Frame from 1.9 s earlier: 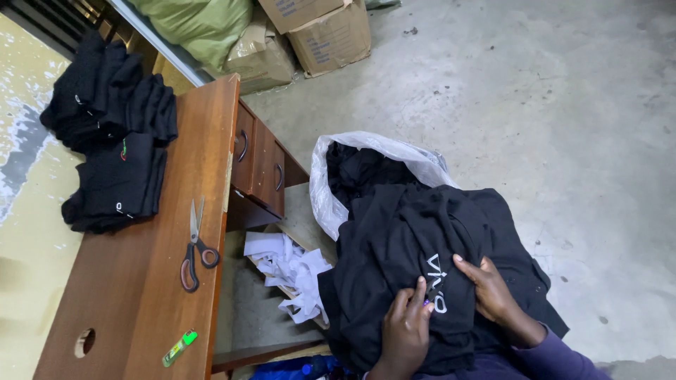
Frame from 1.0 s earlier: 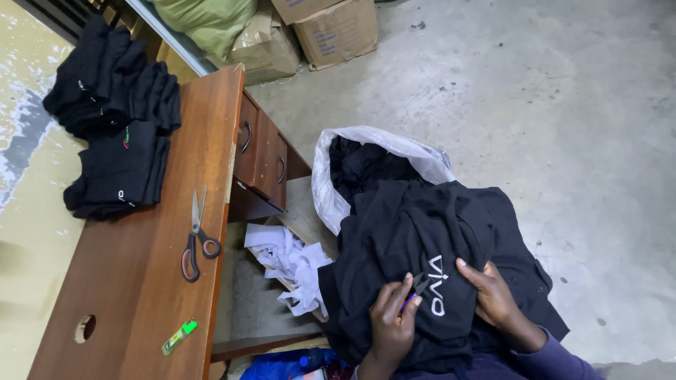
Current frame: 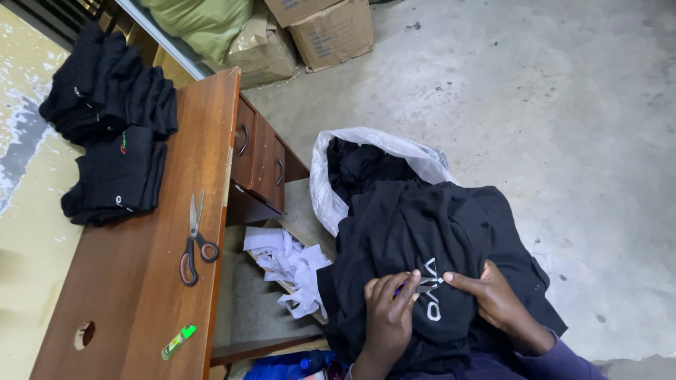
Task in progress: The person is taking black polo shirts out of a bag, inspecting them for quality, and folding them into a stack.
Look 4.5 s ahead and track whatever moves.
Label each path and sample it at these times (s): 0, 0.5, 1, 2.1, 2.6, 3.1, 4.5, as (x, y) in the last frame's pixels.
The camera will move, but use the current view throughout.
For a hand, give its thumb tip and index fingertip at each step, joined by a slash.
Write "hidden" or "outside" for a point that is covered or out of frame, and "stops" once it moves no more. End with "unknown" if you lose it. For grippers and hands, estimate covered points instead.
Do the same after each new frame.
right hand: (443, 275)/(440, 255) (443, 281)/(441, 258) (443, 280)/(440, 257) (442, 281)/(439, 260) (446, 282)/(442, 256) (444, 283)/(438, 256) (456, 288)/(453, 275)

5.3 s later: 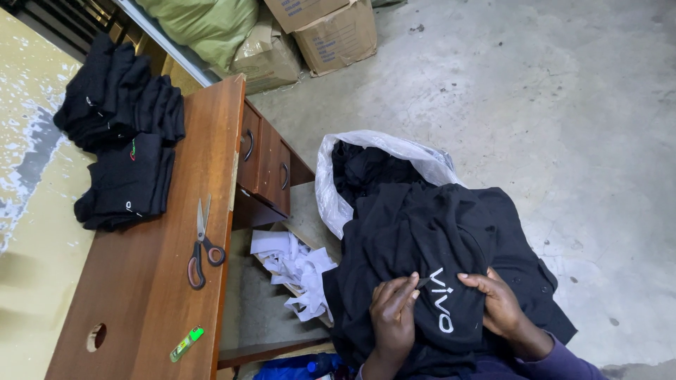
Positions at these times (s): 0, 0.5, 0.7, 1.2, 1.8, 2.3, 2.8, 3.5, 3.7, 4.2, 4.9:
small purple thread snips: (419, 286) (416, 290) (441, 307) (446, 308) (433, 294) (436, 294) (438, 296) (437, 296) (437, 295) (436, 292) (383, 321)
left hand: (414, 290)/(417, 274) (416, 294)/(417, 276) (436, 309)/(437, 289) (451, 315)/(451, 296) (430, 299)/(432, 280) (433, 300)/(434, 282) (434, 302)/(435, 284) (434, 298)/(438, 287) (431, 297)/(435, 285) (430, 295)/(434, 284) (392, 308)/(382, 299)
right hand: (468, 283)/(467, 274) (468, 259)/(460, 258) (474, 260)/(455, 256) (461, 272)/(454, 258) (457, 276)/(449, 269) (449, 282)/(448, 258) (451, 283)/(446, 261) (450, 286)/(445, 268) (451, 285)/(445, 267) (450, 285)/(445, 270) (475, 245)/(458, 226)

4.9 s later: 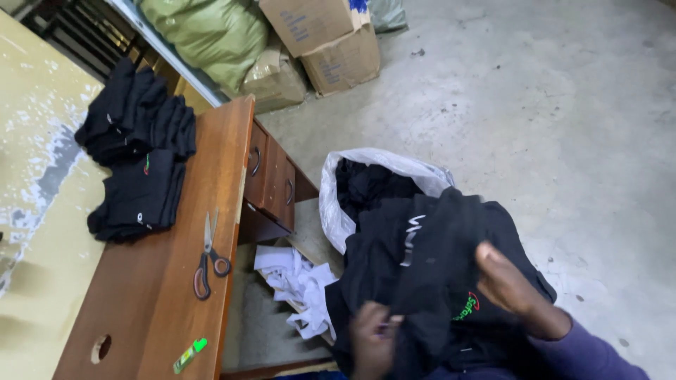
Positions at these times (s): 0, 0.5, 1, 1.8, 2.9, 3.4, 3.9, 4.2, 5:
black polo shirt with logos: (433, 277) (386, 285) (372, 298) (434, 283) (422, 284) (431, 285) stops
small purple thread snips: (383, 329) (264, 307) (327, 321) (447, 347) (430, 330) (423, 321) (398, 287) stops
left hand: (392, 316)/(382, 307) (278, 285)/(278, 279) (282, 210)/(283, 193) (458, 343)/(483, 339) (438, 326)/(455, 316) (437, 320)/(451, 321) (409, 287)/(414, 271) (410, 289)/(399, 262) (406, 295)/(406, 278)
right hand: (471, 252)/(455, 235) (428, 234)/(427, 226) (482, 296)/(436, 290) (482, 285)/(472, 283) (448, 259)/(467, 263) (475, 242)/(457, 252) (448, 271)/(439, 267) (455, 278)/(445, 264) (456, 284)/(448, 264)

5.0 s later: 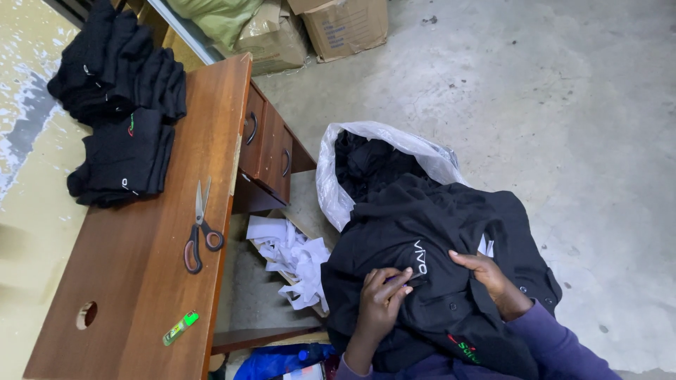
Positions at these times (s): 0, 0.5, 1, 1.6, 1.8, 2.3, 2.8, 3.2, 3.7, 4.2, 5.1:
left hand: (410, 287)/(411, 270) (407, 280)/(407, 264) (411, 286)/(413, 272) (411, 286)/(412, 272) (412, 287)/(413, 273) (407, 281)/(407, 265) (411, 272)/(410, 259) (410, 272)/(412, 263) (411, 279)/(407, 263) (410, 278)/(409, 266) (407, 274)/(408, 263)
right hand: (457, 274)/(449, 253) (458, 275)/(449, 257) (457, 274)/(450, 254) (457, 275)/(450, 255) (461, 273)/(451, 255) (461, 272)/(447, 262) (448, 274)/(440, 260) (451, 280)/(443, 263) (453, 282)/(445, 267) stops

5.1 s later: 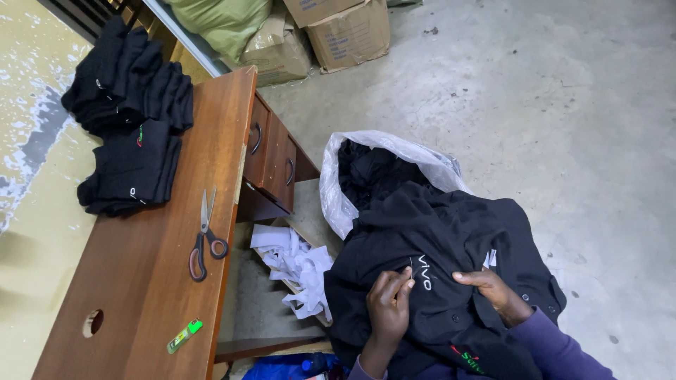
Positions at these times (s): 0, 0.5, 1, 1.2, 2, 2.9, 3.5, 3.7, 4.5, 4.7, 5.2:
small purple thread snips: (408, 278) (409, 293) (407, 285) (415, 284) (416, 282) (414, 277) (415, 278) (414, 277) (415, 278) (415, 276) (435, 353)
left hand: (410, 280)/(410, 269) (415, 293)/(414, 276) (414, 293)/(417, 278) (416, 290)/(419, 278) (414, 288)/(419, 278) (415, 283)/(415, 266) (414, 281)/(415, 268) (414, 282)/(412, 266) (412, 281)/(414, 268) (412, 281)/(415, 268) (441, 363)/(462, 359)

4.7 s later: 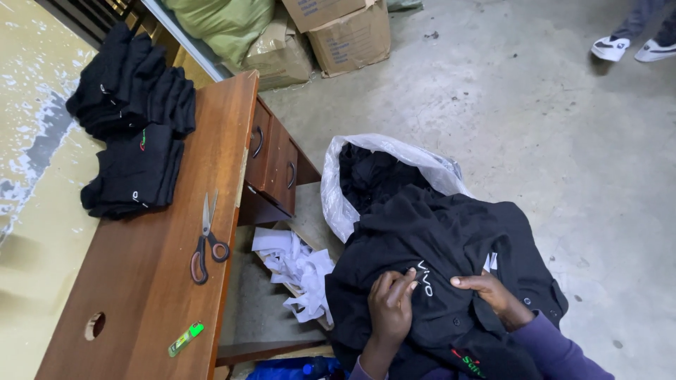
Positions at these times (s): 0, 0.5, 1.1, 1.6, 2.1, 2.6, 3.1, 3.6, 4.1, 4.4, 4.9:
black polo shirt with logos: (435, 290) (434, 284) (448, 220) (437, 195) (433, 180) (421, 173) (479, 352) (479, 352) (479, 352) hidden hidden
black polo shirt with logos: hidden hidden hidden (402, 190) (407, 184) (403, 170) (384, 259) (411, 232) (422, 262) (443, 280) (435, 284)
small purple thread snips: (414, 278) (433, 354) (399, 263) (399, 202) (397, 188) (394, 165) (317, 237) (230, 318) (393, 285) (376, 316) hidden
left hand: (411, 282)/(414, 270) (439, 364)/(461, 360) (405, 266)/(414, 260) (408, 204)/(406, 209) (390, 195)/(393, 197) (404, 165)/(409, 174) (326, 321)/(336, 312) (249, 315)/(256, 315) (412, 293)/(407, 274) (402, 323)/(405, 315) (356, 321)/(351, 316)
right hand: (455, 285)/(446, 271) (465, 280)/(450, 268) (528, 215)/(542, 208) (423, 277)/(408, 251) (419, 254)/(412, 241) (422, 227)/(423, 219) (448, 230)/(446, 206) (511, 251)/(510, 249) (488, 263)/(510, 249) (573, 370)/(570, 370) (520, 350)/(533, 343)

